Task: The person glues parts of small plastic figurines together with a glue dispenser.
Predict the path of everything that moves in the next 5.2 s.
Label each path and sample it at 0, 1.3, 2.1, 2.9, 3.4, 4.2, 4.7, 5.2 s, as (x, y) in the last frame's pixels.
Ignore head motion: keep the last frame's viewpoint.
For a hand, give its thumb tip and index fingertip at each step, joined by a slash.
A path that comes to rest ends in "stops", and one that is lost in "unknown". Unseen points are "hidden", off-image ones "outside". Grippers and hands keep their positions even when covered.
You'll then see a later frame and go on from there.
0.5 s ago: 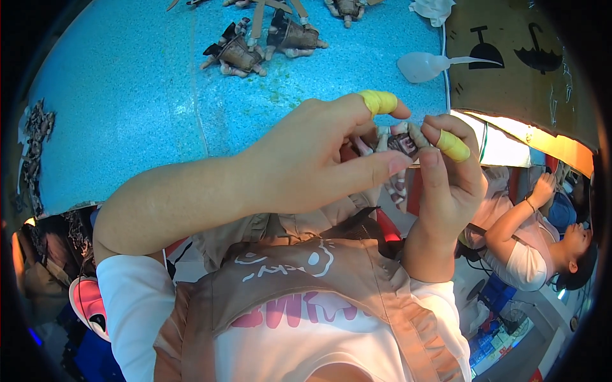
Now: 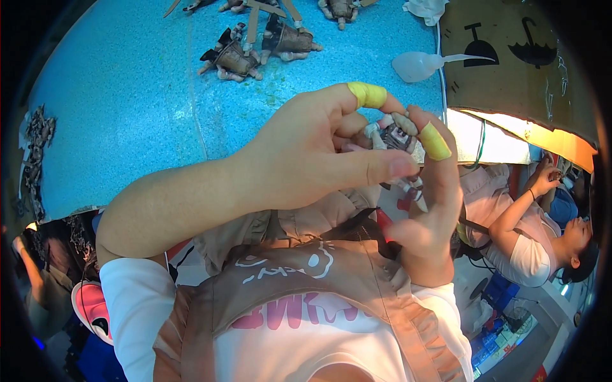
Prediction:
brown plastic figurine: (397, 139) (395, 149) (398, 143) (383, 140) (378, 147) (371, 148) (368, 143) (375, 146)
left hand: (389, 174)/(394, 114) (386, 200)/(390, 124) (378, 191)/(403, 110) (375, 171)/(393, 62) (362, 169)/(413, 100) (351, 165)/(403, 117) (354, 161)/(399, 103) (375, 155)/(392, 96)
right hand: (396, 213)/(426, 123) (364, 192)/(410, 125) (364, 190)/(415, 112) (382, 166)/(406, 131) (390, 167)/(400, 139) (380, 170)/(393, 146) (379, 163)/(390, 140) (382, 166)/(402, 140)

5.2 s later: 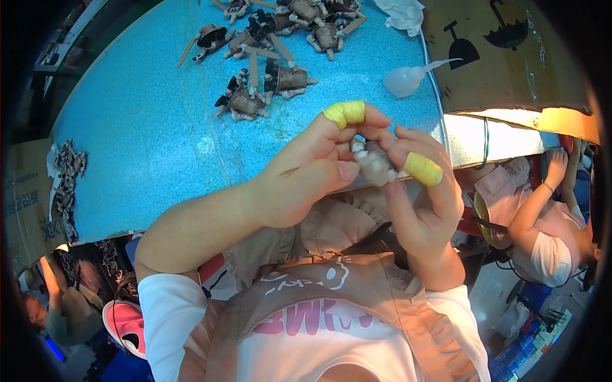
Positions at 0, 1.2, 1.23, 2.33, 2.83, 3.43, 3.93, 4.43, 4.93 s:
brown plastic figurine: (374, 162) (366, 168) (366, 167) (90, 144) stops
brown plastic figurine: (243, 102) (243, 102) (243, 102) (243, 102) (283, 92) (342, 109) (346, 124) stops
translucent glue dispenser bottle: (404, 80) (404, 80) (404, 80) (407, 91) (428, 93) (447, 227) (423, 245) (417, 247) (424, 248)
left hand: (362, 172)/(380, 114) (358, 190)/(388, 130) (358, 189)/(388, 130) (209, 123)/(201, 86) (261, 73)/(288, 56) (358, 130)/(359, 93) (360, 140)/(352, 106) unknown
right hand: (381, 180)/(390, 154) (379, 190)/(383, 167) (379, 189)/(383, 166) (396, 101)/(409, 76) (415, 105)/(429, 81) (443, 244)/(479, 212) (434, 273)/(457, 252) (430, 279)/(447, 257) (435, 277)/(452, 256)

